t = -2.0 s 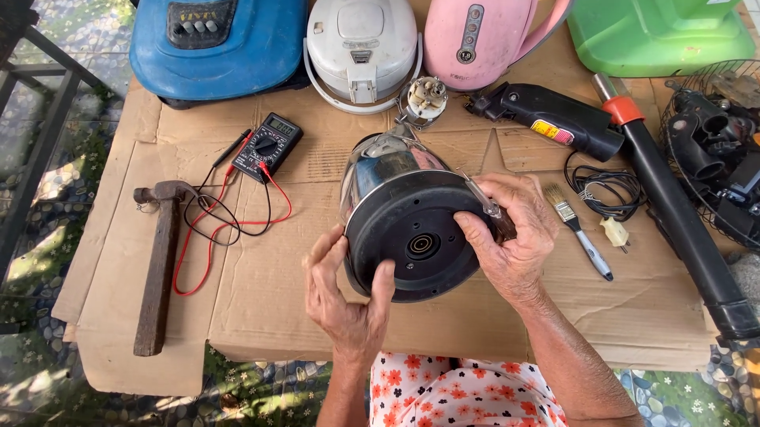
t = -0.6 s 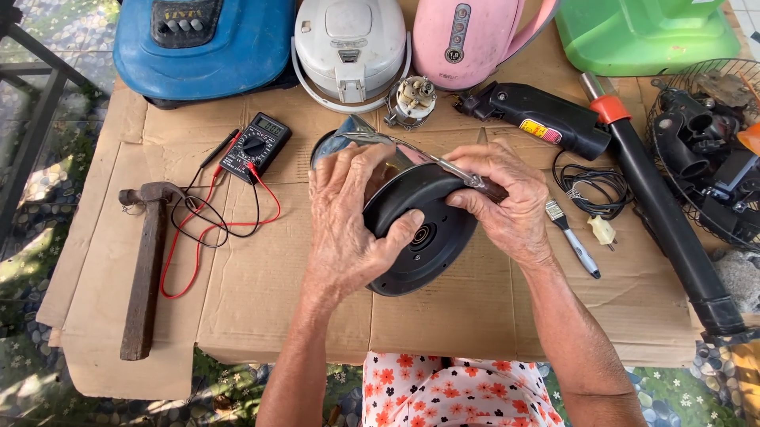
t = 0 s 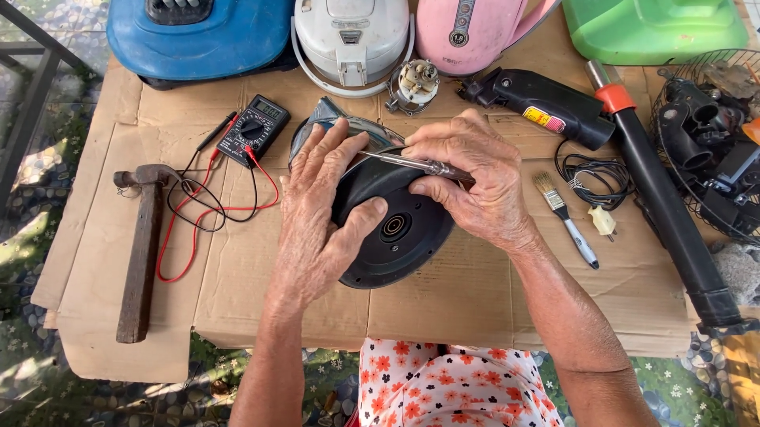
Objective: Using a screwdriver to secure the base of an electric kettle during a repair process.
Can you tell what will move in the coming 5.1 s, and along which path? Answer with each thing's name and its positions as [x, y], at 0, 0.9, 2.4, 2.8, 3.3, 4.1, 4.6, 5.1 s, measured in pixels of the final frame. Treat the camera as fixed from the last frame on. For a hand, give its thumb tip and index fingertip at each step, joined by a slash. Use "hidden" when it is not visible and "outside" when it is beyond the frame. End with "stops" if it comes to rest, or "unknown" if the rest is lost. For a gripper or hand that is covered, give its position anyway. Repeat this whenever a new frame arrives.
steel electric kettle with black base: [373, 198] [377, 194] [354, 195] [356, 194] [350, 191] [348, 191] [343, 191] [339, 190]
clear-handled screwdriver: [425, 165] [457, 227] [451, 248] stops
left hand: [379, 201]/[366, 139] [382, 181]/[358, 133] [348, 182]/[326, 137] [357, 181]/[334, 136] [347, 177]/[320, 133] [350, 176]/[320, 133] [333, 171]/[307, 132] [323, 170]/[298, 133]
right hand: [407, 186]/[406, 156] [446, 232]/[451, 218] [554, 207]/[555, 201] [430, 200]/[434, 193] [363, 204]/[362, 211] [354, 201]/[354, 202] [349, 236]/[341, 203] [358, 231]/[339, 203]

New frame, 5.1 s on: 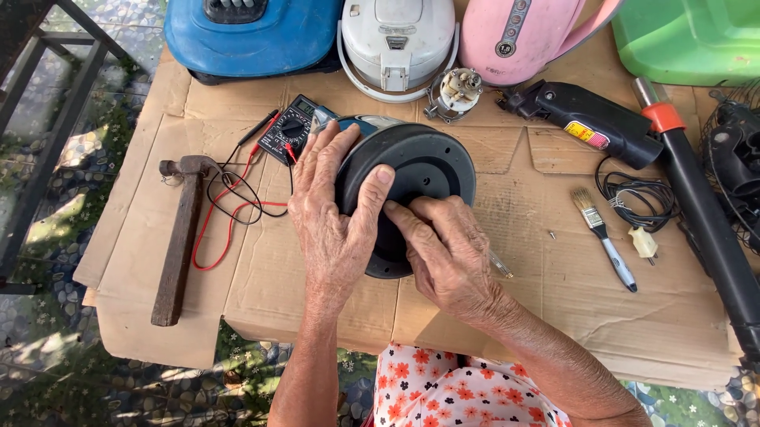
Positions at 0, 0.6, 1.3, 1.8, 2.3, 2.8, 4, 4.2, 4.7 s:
clear-handled screwdriver: [498, 263] [482, 253] [475, 245] [470, 244] [471, 244] [465, 248] [465, 228] [465, 225] [461, 232]
left hand: [380, 169]/[356, 131] [393, 175]/[367, 132] [394, 183]/[368, 137] [398, 184]/[372, 139] [397, 185]/[371, 140] [398, 182]/[372, 138] [400, 176]/[372, 135] stops
right hand: [407, 232]/[390, 203] [489, 264]/[499, 265] [504, 264]/[506, 246] [502, 265]/[505, 242] [501, 261]/[504, 244] [514, 262]/[492, 260] [473, 250]/[510, 217] [575, 208]/[524, 222] [488, 237]/[502, 224]

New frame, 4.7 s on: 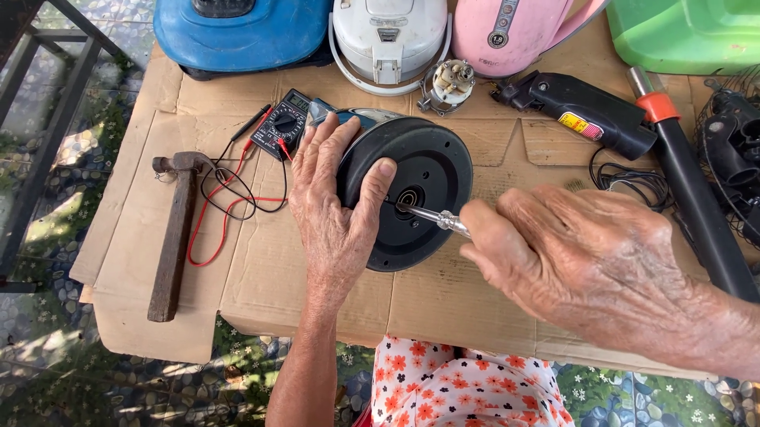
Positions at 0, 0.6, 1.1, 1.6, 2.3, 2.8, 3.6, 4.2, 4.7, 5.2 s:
clear-handled screwdriver: [449, 221] [453, 213] [467, 218] [461, 218] [446, 219] [440, 220] [427, 211] [430, 219] [453, 208] [452, 220]
right hand: [476, 224]/[490, 212] [454, 232]/[497, 211] [544, 208]/[503, 225] [520, 211]/[494, 222] [482, 214]/[479, 217] [468, 224]/[479, 222] [499, 188]/[487, 226] [437, 256]/[443, 221] [455, 227]/[497, 203] [470, 221]/[487, 219]

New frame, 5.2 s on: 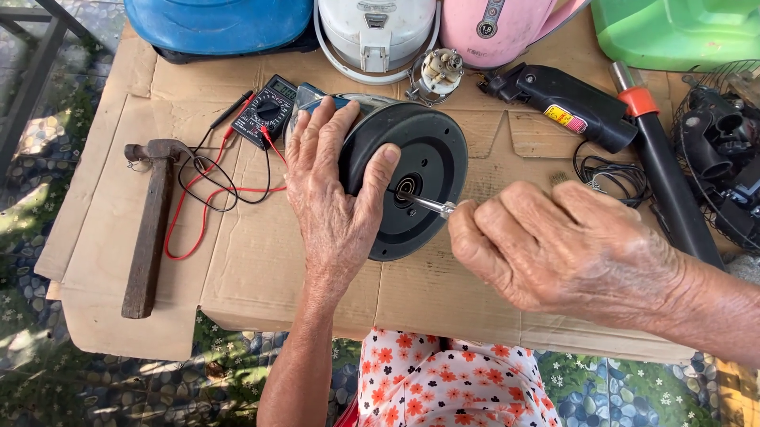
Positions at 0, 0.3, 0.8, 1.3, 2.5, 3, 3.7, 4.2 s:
right hand: [464, 210]/[481, 209] [487, 204]/[500, 212] [488, 197]/[490, 207] [462, 227]/[469, 208] [466, 212]/[455, 193] [443, 214]/[492, 222] [476, 209]/[452, 190] [501, 183]/[478, 189]

